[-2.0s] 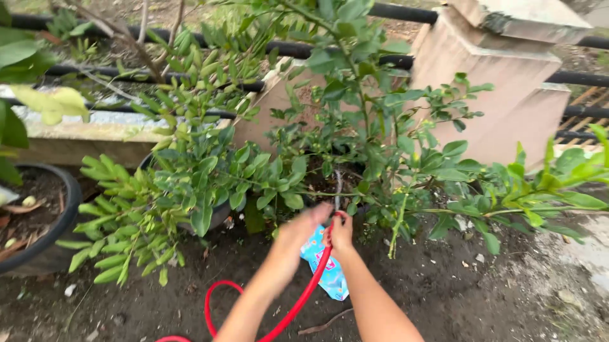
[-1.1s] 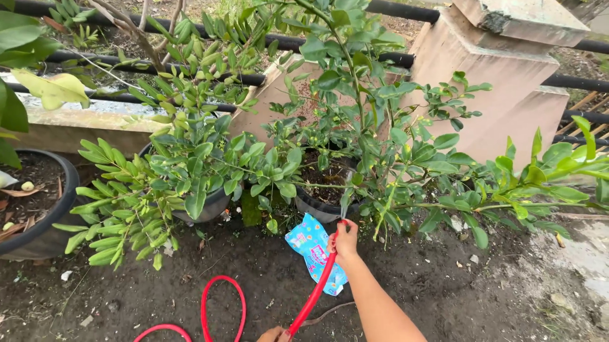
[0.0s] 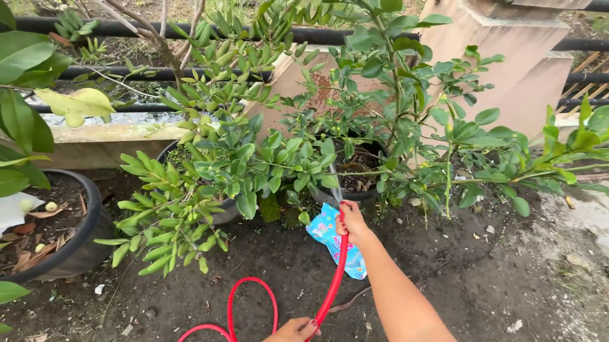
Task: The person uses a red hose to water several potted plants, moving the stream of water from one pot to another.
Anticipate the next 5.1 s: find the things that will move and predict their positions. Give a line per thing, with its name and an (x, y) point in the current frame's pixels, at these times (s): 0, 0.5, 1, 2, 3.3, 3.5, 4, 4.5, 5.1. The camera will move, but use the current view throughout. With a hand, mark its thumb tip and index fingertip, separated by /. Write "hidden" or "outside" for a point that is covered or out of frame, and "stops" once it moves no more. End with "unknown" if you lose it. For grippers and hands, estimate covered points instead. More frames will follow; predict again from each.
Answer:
red garden hose: (332, 292) (338, 279) (344, 278) (347, 280) (337, 267) (332, 262) (327, 246) (344, 258) (352, 259)
left hand: (316, 324)/(316, 334) (318, 308)/(319, 318) (325, 311)/(326, 323) (331, 316)/(331, 328) (325, 280)/(328, 305) (321, 270)/(322, 295) (323, 252)/(322, 272) (342, 269)/(338, 289) (349, 271)/(345, 288)
right hand: (341, 205)/(342, 203) (363, 202)/(366, 203) (364, 204)/(367, 205) (351, 202)/(354, 202) (344, 178)/(346, 176) (343, 169)/(345, 168) (336, 173)/(338, 173) (346, 193)/(348, 192) (358, 191)/(359, 190)

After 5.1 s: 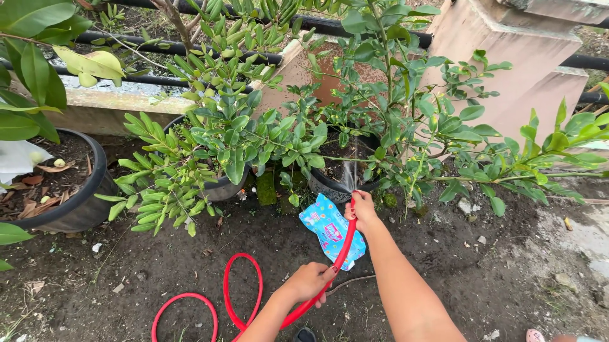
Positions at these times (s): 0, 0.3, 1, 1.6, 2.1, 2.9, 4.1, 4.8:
right hand: (355, 192)/(356, 192) (355, 189)/(357, 189) (346, 187)/(349, 187) (339, 189)/(341, 189) (340, 182)/(342, 181) (342, 196)/(344, 196) (356, 195)/(359, 195) (357, 197)/(359, 196)

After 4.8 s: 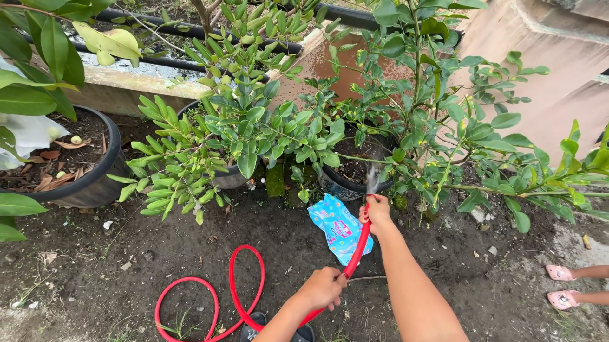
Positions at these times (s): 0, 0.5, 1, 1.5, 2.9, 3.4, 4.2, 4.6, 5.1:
red garden hose: (354, 261) (353, 261) (365, 265) (350, 268) (353, 275) (352, 272) (319, 219) (323, 228) (309, 248)
left hand: (345, 277)/(343, 287) (346, 278)/(345, 288) (356, 282)/(356, 290) (341, 292)/(341, 297) (344, 300)/(344, 304) (342, 294)/(342, 300) (311, 223)/(307, 244) (317, 228)/(316, 251) (280, 263)/(265, 295)
right hand: (368, 196)/(371, 196) (360, 195)/(362, 194) (378, 199)/(382, 199) (363, 193)/(365, 193) (355, 203)/(355, 202) (363, 201)/(365, 201) (361, 160)/(366, 162) (354, 152)/(355, 156) (361, 161)/(363, 163)

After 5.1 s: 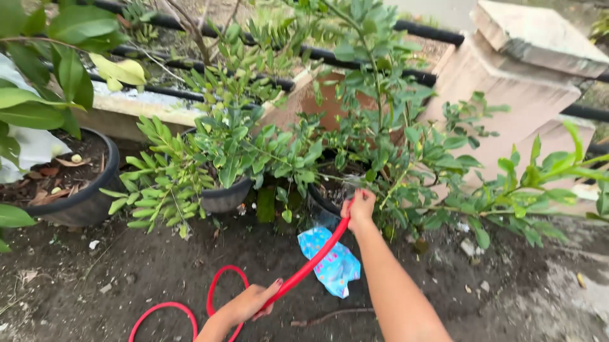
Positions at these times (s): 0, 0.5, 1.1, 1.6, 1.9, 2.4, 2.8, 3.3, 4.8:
red garden hose: (306, 269) (255, 278) (132, 283) (86, 255) (63, 231) (40, 200) (21, 199) (22, 204) (36, 214)
left hand: (277, 282)/(261, 314) (222, 314)/(214, 339) (69, 328)/outside (20, 277)/(29, 319) (2, 249)/(5, 284) outside outside outside outside
right hand: (358, 188)/(360, 190) (241, 185)/(242, 184) (166, 176)/(171, 175) (144, 140)/(146, 141) (132, 128)/(136, 131) (123, 134)/(127, 138) (113, 133)/(119, 137) (100, 143)/(106, 146) (120, 150)/(126, 153)

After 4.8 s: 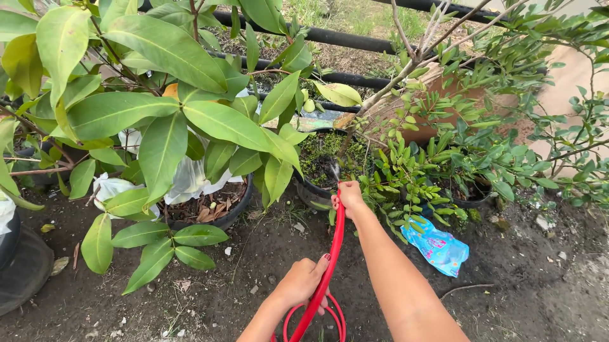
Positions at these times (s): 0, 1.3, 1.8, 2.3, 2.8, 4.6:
red garden hose: (334, 256) (335, 255) (334, 253) (336, 256) (342, 258) (356, 244)
left hand: (327, 254)/(322, 291) (328, 254)/(324, 291) (327, 253)/(325, 289) (331, 256)/(328, 293) (336, 259)/(335, 297) unknown
right hand: (340, 183)/(343, 185) (341, 181)/(344, 183) (331, 179)/(333, 180) (326, 181)/(328, 183) (329, 186)/(331, 187) (378, 158)/(378, 161)

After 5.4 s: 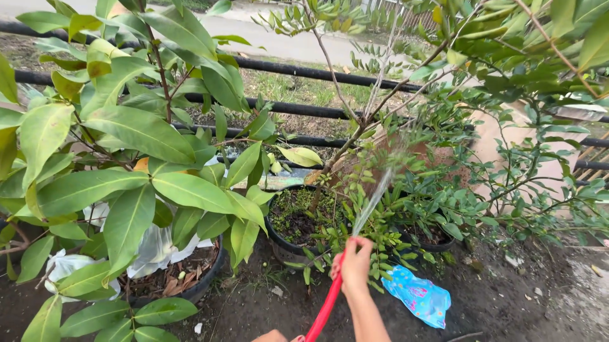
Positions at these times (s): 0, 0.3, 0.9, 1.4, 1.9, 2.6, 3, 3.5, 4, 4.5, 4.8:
red garden hose: (327, 307) (316, 311) (311, 305) (336, 308) (337, 295) (338, 299) (340, 299) (341, 301) (338, 296) (335, 297) (335, 291)
right hand: (351, 235)/(351, 238) (314, 232)/(314, 234) (300, 228)/(301, 231) (324, 239)/(325, 241) (318, 229)/(321, 231) (316, 232)/(319, 233) (318, 233)/(319, 234) (316, 236)/(318, 238) (329, 229)/(331, 230) (329, 228)/(332, 229) (332, 225)/(335, 226)

